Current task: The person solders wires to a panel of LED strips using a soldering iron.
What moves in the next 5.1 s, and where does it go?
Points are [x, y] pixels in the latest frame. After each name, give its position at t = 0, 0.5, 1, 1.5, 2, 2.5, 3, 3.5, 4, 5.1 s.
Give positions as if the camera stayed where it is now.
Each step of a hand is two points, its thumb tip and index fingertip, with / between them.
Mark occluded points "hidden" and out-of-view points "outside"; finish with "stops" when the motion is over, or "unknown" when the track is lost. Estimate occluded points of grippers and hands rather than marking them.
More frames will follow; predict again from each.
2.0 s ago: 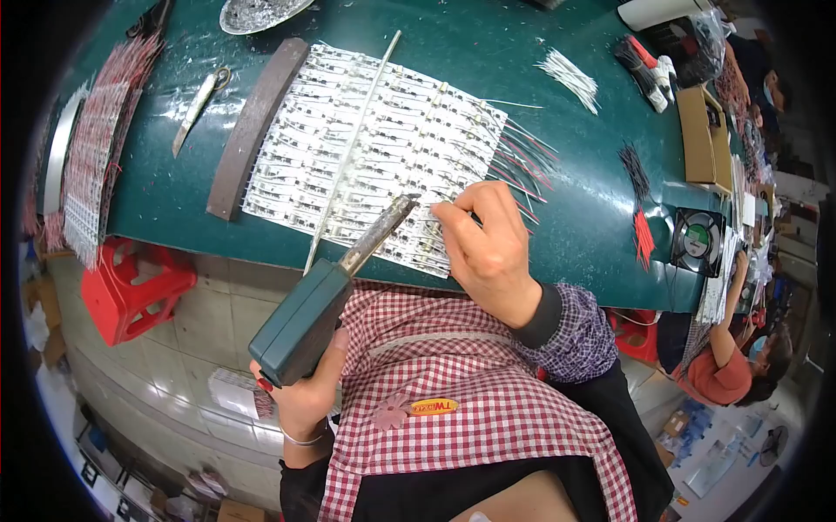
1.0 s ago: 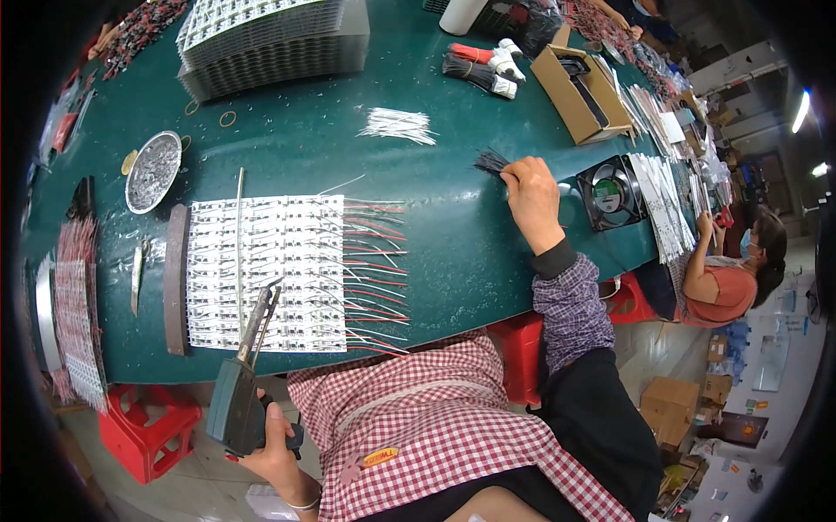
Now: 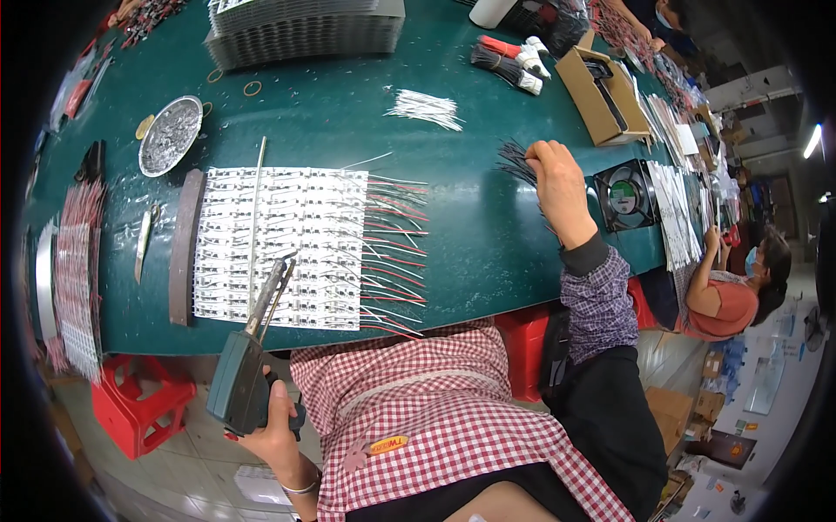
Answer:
dark green soldering gun: [244, 358] [245, 357] [244, 363] [250, 372] [259, 380] [282, 385] [281, 392] [277, 399] [285, 400] [282, 408]
small bunch of black wires: [526, 161] [534, 158] [504, 162] [445, 192] [333, 290] [335, 291] [335, 290] [337, 301] [338, 301] [336, 313]
left hand: [275, 383]/[249, 366] [274, 384]/[249, 367] [275, 388]/[248, 372] [280, 402]/[250, 385] [289, 412]/[258, 385] [303, 406]/[288, 399] [305, 413]/[285, 399] [300, 419]/[285, 408] [303, 422]/[287, 411] [305, 428]/[284, 421]
right hand: [532, 161]/[534, 158] [539, 162]/[538, 159] [526, 172]/[517, 165] [468, 198]/[464, 197] [352, 296]/[335, 293] [361, 301]/[339, 291] [362, 302]/[340, 292] [358, 307]/[338, 301] [356, 312]/[337, 305] [353, 318]/[337, 315]

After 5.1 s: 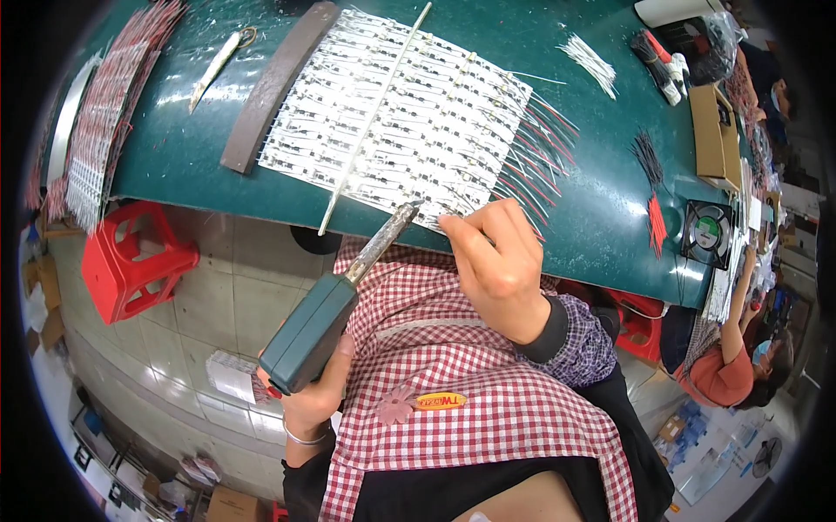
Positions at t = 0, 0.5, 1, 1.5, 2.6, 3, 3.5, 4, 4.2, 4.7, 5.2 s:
dark green soldering gun: [324, 309] [332, 311] [327, 311] [300, 297] [315, 260] [319, 253] [301, 242] [335, 173] [360, 155] [387, 140] [399, 135]
small bunch of red wires: hidden hidden hidden hidden [651, 205] [658, 203] [606, 153] [513, 88] [493, 91] stops
left hand: [345, 341]/[321, 325] [347, 341]/[331, 323] [342, 344]/[328, 329] [323, 331]/[296, 301] [342, 299]/[322, 267] [354, 297]/[327, 260] [337, 283]/[307, 245] [354, 223]/[320, 174] [378, 204]/[348, 164] [402, 179]/[382, 162] [405, 172]/[393, 154]
right hand: [458, 230]/[450, 219] [456, 237]/[444, 224] [458, 237]/[447, 222] [500, 227]/[500, 219] [655, 216]/[657, 211] [667, 223]/[667, 211] [627, 187]/[626, 180] [540, 101]/[529, 88] [521, 111]/[509, 92] [511, 115]/[508, 93] [512, 117]/[509, 93]

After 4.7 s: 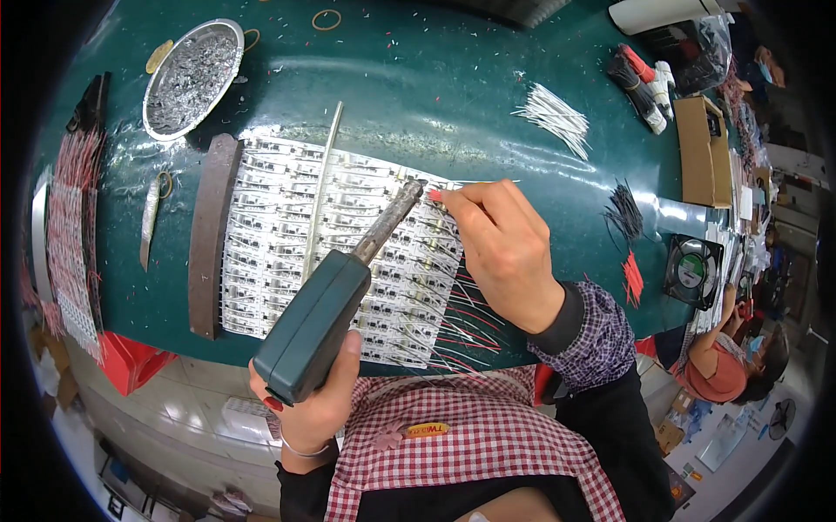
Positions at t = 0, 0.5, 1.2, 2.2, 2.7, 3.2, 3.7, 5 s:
dark green soldering gun: [330, 295] [340, 291] [322, 299] [333, 314] [315, 325] [323, 321] [336, 314] [333, 335]
small bunch of red wires: [438, 196] [435, 197] [437, 197] [431, 219] [431, 218] [430, 220] [430, 220] [428, 234]
left hand: [352, 335]/[330, 322] [352, 331]/[338, 316] [347, 339]/[323, 321] [348, 350]/[329, 337] [340, 363]/[314, 347] [345, 358]/[322, 345] [351, 352]/[332, 337] [349, 368]/[331, 353]
right hand: [459, 219]/[453, 199] [460, 223]/[453, 200] [459, 222]/[456, 204] [451, 241]/[447, 221] [452, 243]/[448, 220] [453, 244]/[449, 222] [465, 242]/[438, 215] [461, 257]/[438, 235]

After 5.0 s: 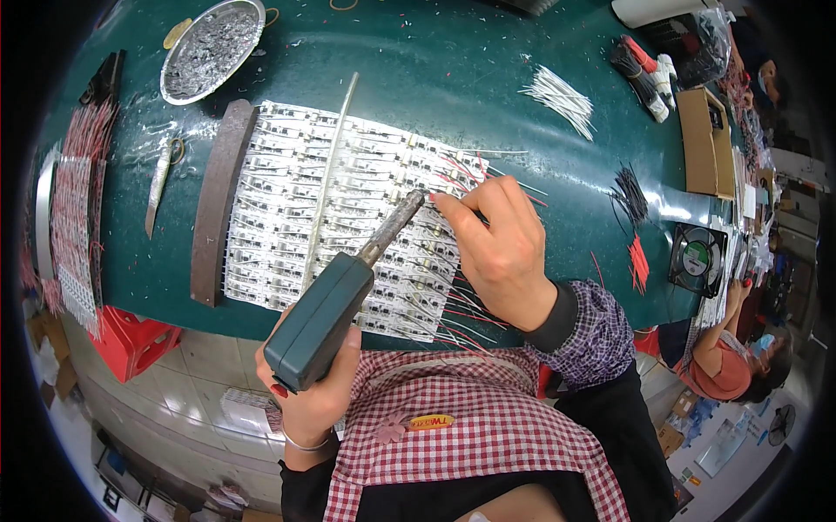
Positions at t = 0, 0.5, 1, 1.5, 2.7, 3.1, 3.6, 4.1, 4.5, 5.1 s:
dark green soldering gun: [336, 295] [319, 302] [320, 311] [330, 310] [322, 325] [332, 324] [289, 324] [322, 336] [331, 338] [313, 342]
small bunch of red wires: [434, 197] [436, 198] [429, 212] [430, 213] [428, 226] [428, 225] [429, 225] [423, 240] stops
left hand: [351, 330]/[333, 313] [345, 339]/[323, 327] [342, 345]/[320, 331] [345, 343]/[330, 327] [341, 356]/[322, 339] [344, 355]/[331, 340] [329, 364]/[296, 328] [344, 369]/[320, 348] [348, 368]/[329, 353] [341, 376]/[319, 355]
right hand: [465, 222]/[443, 197] [465, 222]/[446, 197] [458, 235]/[439, 214] [459, 237]/[443, 215] [455, 252]/[439, 229] [454, 251]/[441, 228] [454, 241]/[438, 229] [449, 260]/[433, 245] [447, 264]/[434, 244] [448, 270]/[435, 256]

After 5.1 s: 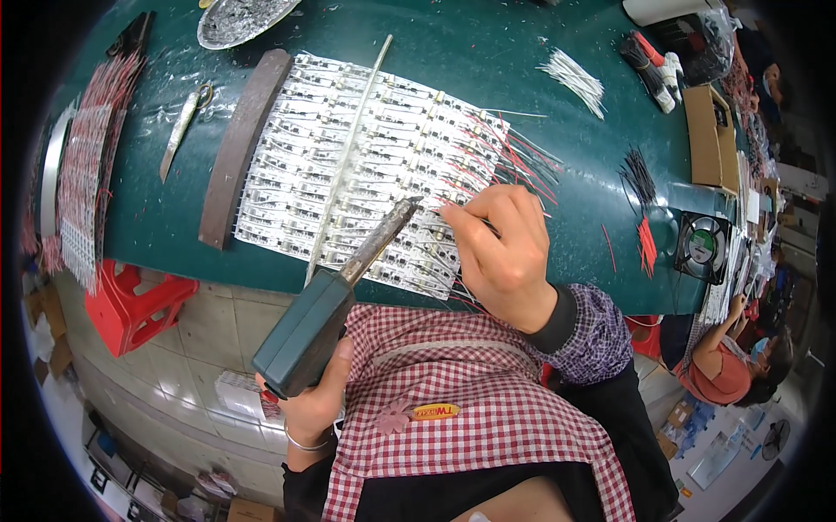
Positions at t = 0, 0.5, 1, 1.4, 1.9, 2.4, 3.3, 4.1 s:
dark green soldering gun: [319, 307] [333, 313] [309, 314] [302, 306] [287, 301] [265, 287] [269, 309] [345, 293]
small bunch of red wires: [445, 206] [438, 214] [445, 214] [486, 195] stops
left hand: [346, 346]/[323, 321] [348, 345]/[333, 329] [337, 349]/[312, 321] [325, 340]/[301, 314] [320, 332]/[296, 305] [300, 320]/[273, 291] [305, 338]/[274, 312] [372, 332]/[353, 317]
right hand: [467, 234]/[455, 215] [459, 239]/[448, 219] [459, 235]/[452, 218] [522, 131]/[529, 132] [505, 125]/[506, 121] [601, 191]/[604, 192] [590, 254]/[591, 250] [633, 248]/[639, 244]

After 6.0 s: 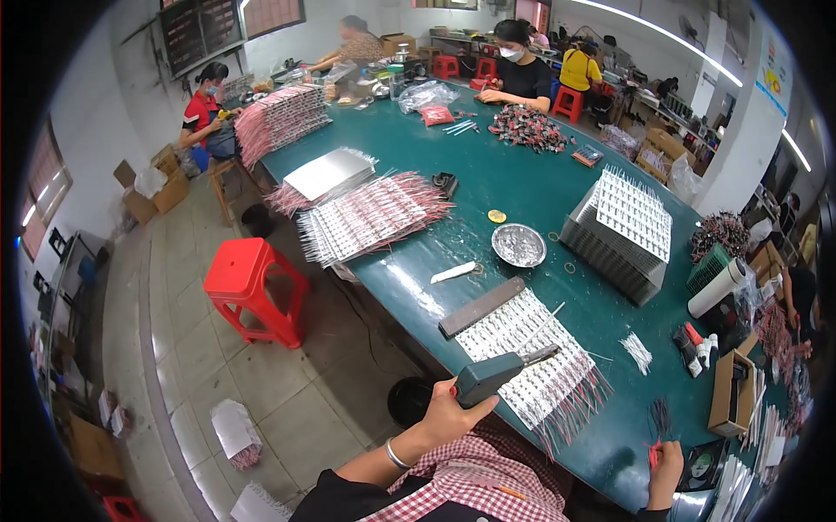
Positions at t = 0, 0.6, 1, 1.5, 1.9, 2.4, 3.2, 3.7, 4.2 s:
dark green soldering gun: [496, 372] [485, 372] [484, 379] [481, 378] [467, 378] [473, 376] [478, 370] [471, 357] [470, 366]
left hand: [495, 401]/[495, 382] [487, 399]/[483, 386] [487, 408]/[484, 394] [484, 405]/[481, 393] [473, 406]/[471, 394] [477, 404]/[475, 396] [483, 394]/[482, 382] [477, 387]/[480, 370] [475, 397]/[479, 378]
right hand: [663, 451]/[665, 451] [642, 435]/[641, 441] [628, 446]/[627, 449] [630, 447]/[631, 448] [633, 440]/[634, 439] [631, 446]/[630, 445] [618, 446]/[621, 443] [621, 437]/[621, 435] [624, 438]/[623, 436]

